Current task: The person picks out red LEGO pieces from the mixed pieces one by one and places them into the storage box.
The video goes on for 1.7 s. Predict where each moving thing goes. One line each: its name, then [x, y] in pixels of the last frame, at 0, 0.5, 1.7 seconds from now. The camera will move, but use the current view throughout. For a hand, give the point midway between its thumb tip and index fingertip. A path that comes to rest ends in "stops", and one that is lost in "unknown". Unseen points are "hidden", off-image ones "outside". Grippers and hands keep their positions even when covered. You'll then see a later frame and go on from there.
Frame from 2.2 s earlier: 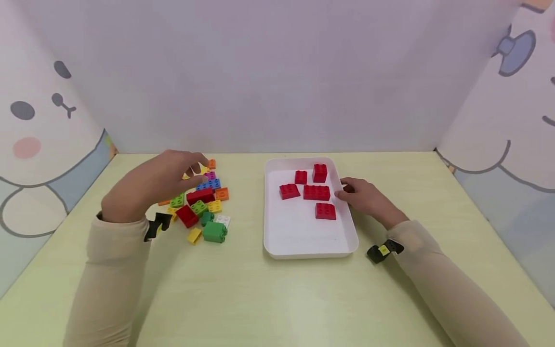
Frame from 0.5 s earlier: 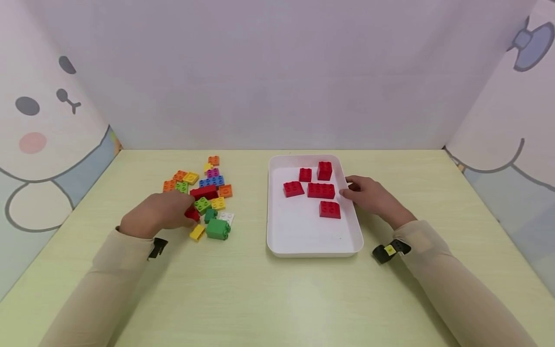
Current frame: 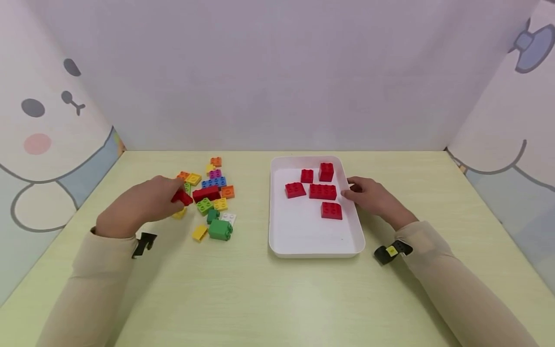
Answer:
flat red 2x3 LEGO piece: [182, 197] [190, 166] hidden
left hand: [191, 202] [200, 167] unknown

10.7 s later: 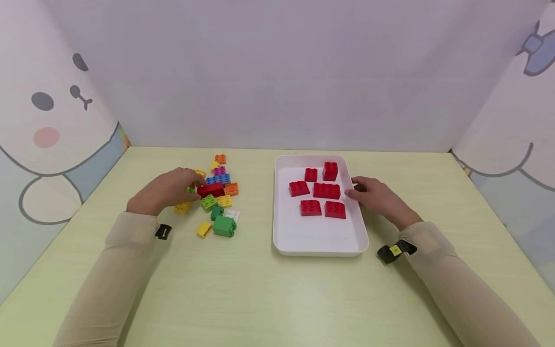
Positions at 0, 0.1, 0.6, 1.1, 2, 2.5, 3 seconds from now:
long red 2x4 LEGO brick: [211, 190] [211, 190] [211, 191] [204, 179] [240, 148] [254, 147] hidden
left hand: [210, 195] [210, 194] [211, 196] [205, 182] [241, 150] [265, 146] unknown

